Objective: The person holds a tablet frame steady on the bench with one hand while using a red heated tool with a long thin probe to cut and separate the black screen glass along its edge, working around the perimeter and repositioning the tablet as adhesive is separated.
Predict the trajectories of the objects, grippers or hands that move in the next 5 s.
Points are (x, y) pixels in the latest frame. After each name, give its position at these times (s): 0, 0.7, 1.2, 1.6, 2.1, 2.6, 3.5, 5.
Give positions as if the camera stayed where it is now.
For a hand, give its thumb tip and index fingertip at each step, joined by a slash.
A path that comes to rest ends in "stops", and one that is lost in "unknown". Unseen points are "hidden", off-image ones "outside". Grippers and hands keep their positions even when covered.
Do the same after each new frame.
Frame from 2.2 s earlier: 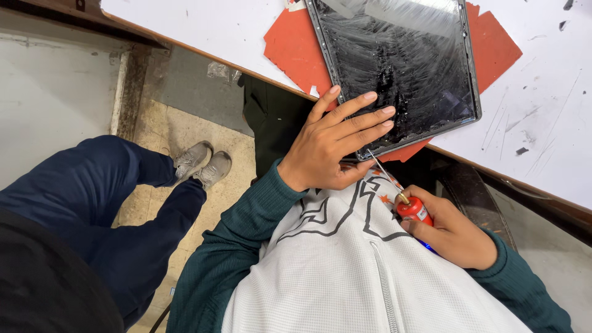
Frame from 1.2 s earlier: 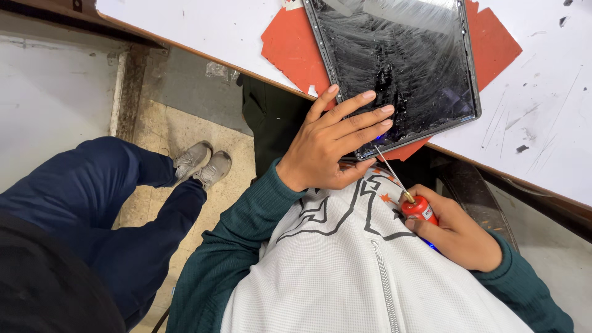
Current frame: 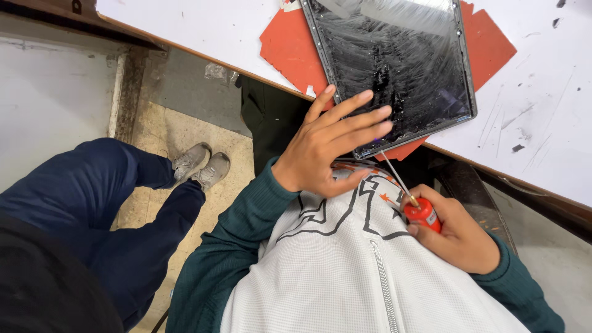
red handheld tool with thin metal probe: (423, 215) (408, 232) (426, 221) (426, 214) (427, 212) (427, 211) (428, 212) (432, 211)
left hand: (364, 170)/(382, 132) (311, 175)/(313, 177) (371, 163)/(373, 144) (369, 169)/(356, 153) (366, 179)/(361, 158) (390, 163)/(399, 119) (387, 154)/(400, 118) (385, 155)/(398, 120)
right hand: (409, 227)/(404, 211) (405, 245)/(387, 224) (414, 235)/(408, 215) (413, 217)/(408, 208) (412, 216)/(407, 208) (415, 215)/(408, 207) (416, 215)/(410, 209) (420, 214)/(414, 207)

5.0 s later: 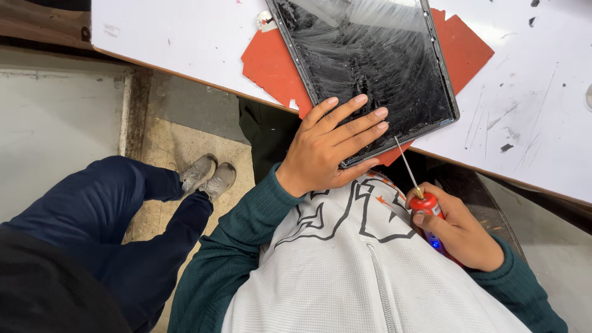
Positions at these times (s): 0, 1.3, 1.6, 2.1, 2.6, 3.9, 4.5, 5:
red handheld tool with thin metal probe: (428, 214) (417, 231) (437, 216) (435, 214) (433, 215) (427, 216) (426, 224) (451, 216)
left hand: (375, 160)/(384, 126) (258, 144)/(262, 124) (239, 120)/(224, 133) (380, 162)/(385, 113) (378, 157)/(387, 117) (377, 168)/(377, 133) (213, 130)/(219, 138) (370, 162)/(366, 100)
right hand: (417, 217)/(410, 211) (410, 251)/(399, 229) (423, 220)/(417, 211) (423, 215)/(417, 208) (419, 216)/(415, 210) (416, 231)/(407, 215) (416, 241)/(408, 222) (441, 207)/(431, 202)

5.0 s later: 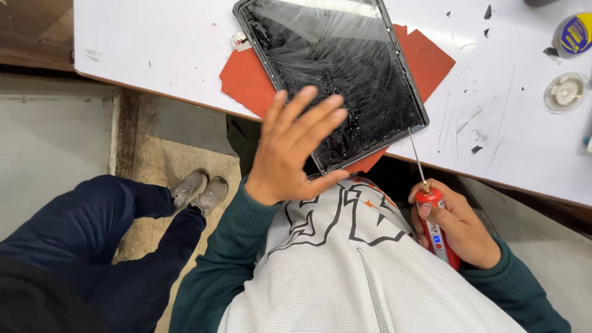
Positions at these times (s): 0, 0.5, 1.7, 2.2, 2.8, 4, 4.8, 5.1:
left hand: (348, 169)/(339, 110) (355, 171)/(334, 141) (354, 168)/(330, 147) stops
right hand: (422, 209)/(414, 205) (422, 210)/(414, 207) (420, 216)/(414, 214) (421, 213)/(414, 212) (416, 216)/(412, 215) (413, 217)/(408, 214) (419, 207)/(411, 203) (417, 200)/(408, 199)

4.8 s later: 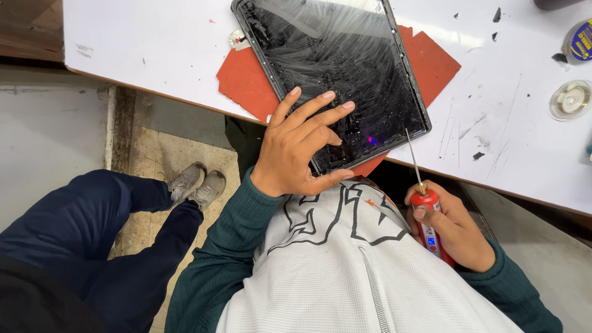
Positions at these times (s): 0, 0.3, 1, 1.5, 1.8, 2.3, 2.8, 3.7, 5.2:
red handheld tool with thin metal probe: (429, 219) (427, 216) (423, 212) (410, 213) (394, 230) (439, 225) (432, 223) (418, 218) (413, 218)
left hand: (355, 171)/(330, 150) (354, 171)/(329, 149) (352, 169)/(329, 147) (348, 173)/(337, 146) (340, 206)/(339, 198) (268, 152)/(244, 133) (341, 174)/(333, 133) stops
right hand: (417, 211)/(409, 206) (416, 203)/(406, 201) (410, 198)/(403, 198) (397, 228)/(392, 208) (387, 249)/(374, 228) (425, 206)/(417, 203) (418, 208)/(410, 206) (407, 221)/(401, 214) (401, 223)/(396, 215)

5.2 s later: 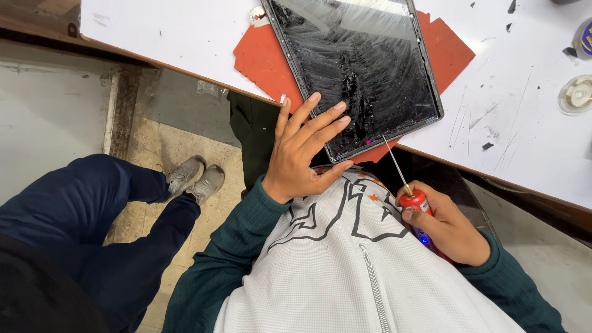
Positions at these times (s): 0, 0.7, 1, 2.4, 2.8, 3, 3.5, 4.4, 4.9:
red handheld tool with thin metal probe: (417, 212) (413, 211) (411, 211) (379, 214) (461, 168) (499, 107) outside outside outside
black tablet with smeared screen: (352, 65) (352, 65) (352, 65) (352, 65) (352, 65) (352, 65) (352, 65) (356, 47) (354, 72)
left hand: (350, 161)/(347, 120) (351, 161)/(347, 120) (351, 162)/(348, 121) (282, 171)/(284, 170) (216, 149)/(196, 136) (236, 146)/(192, 127) (274, 137)/(243, 103) outside (287, 77)/(249, 27)
right hand: (405, 216)/(400, 209) (401, 216)/(395, 208) (400, 215)/(393, 207) (377, 233)/(367, 217) (455, 159)/(465, 129) (480, 107)/(509, 69) outside (333, 162)/(406, 90) (385, 178)/(444, 79)

